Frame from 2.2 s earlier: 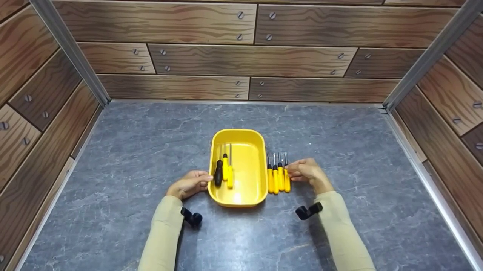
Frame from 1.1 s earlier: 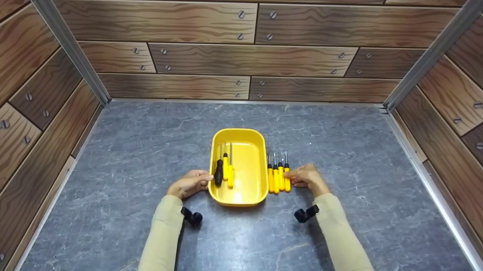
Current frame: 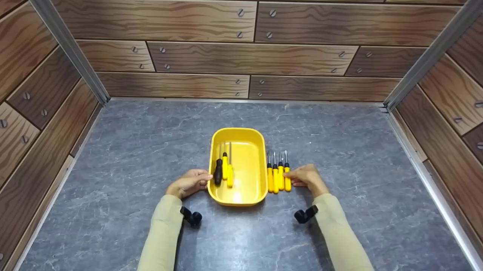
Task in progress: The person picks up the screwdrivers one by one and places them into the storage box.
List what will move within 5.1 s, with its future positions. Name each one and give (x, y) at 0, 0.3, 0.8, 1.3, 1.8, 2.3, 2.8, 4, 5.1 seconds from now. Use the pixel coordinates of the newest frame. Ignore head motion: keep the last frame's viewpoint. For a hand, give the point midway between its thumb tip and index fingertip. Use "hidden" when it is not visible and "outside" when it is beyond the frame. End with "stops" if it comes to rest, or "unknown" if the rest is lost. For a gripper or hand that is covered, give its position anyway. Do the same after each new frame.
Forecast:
yellow screwdriver with black collar: (288, 173) (288, 173) (289, 172) (291, 171) (290, 168) (288, 164) (285, 162) (275, 157) (268, 156)
right hand: (292, 177) (293, 177) (294, 177) (295, 176) (295, 173) (293, 170) (291, 169) (280, 163) (273, 162)

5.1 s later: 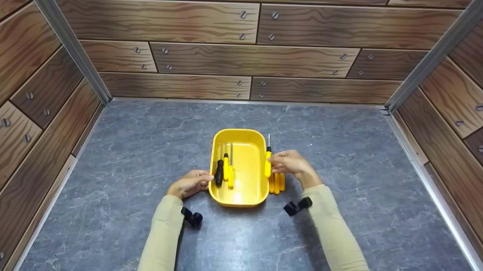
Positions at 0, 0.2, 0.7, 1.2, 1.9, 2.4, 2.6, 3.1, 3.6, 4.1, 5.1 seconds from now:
yellow screwdriver with black collar: (269, 157) (267, 157) (264, 157) (261, 157) (254, 158) (249, 159) (245, 160) (241, 162) (238, 160) stops
right hand: (274, 163) (273, 163) (270, 163) (268, 163) (261, 165) (255, 166) (252, 167) (248, 168) stops

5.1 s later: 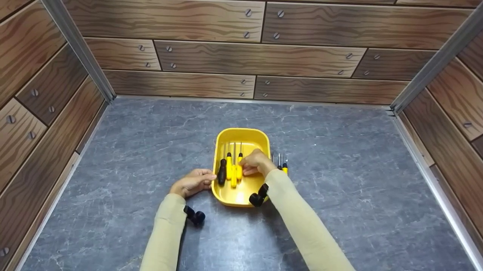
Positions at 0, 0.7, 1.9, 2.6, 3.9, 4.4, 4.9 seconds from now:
right hand: (247, 166) (247, 167) (248, 164) (250, 168) (266, 164) (274, 163) (280, 165)

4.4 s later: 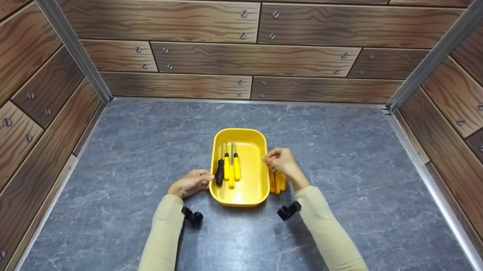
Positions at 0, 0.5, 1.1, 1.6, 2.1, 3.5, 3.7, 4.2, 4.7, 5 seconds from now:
right hand: (272, 163) (277, 165) (281, 169) (287, 171) (292, 177) (288, 180) (288, 181) (288, 180) stops

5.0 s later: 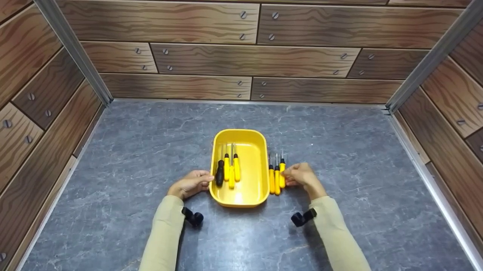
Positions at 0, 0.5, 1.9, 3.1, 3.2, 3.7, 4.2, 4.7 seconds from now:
yellow screwdriver with black collar: (282, 169) (281, 167) (270, 161) (261, 158) (260, 157) (256, 157) (251, 157) (248, 157)
right hand: (288, 177) (286, 175) (276, 169) (268, 166) (267, 166) (263, 165) (259, 166) (256, 166)

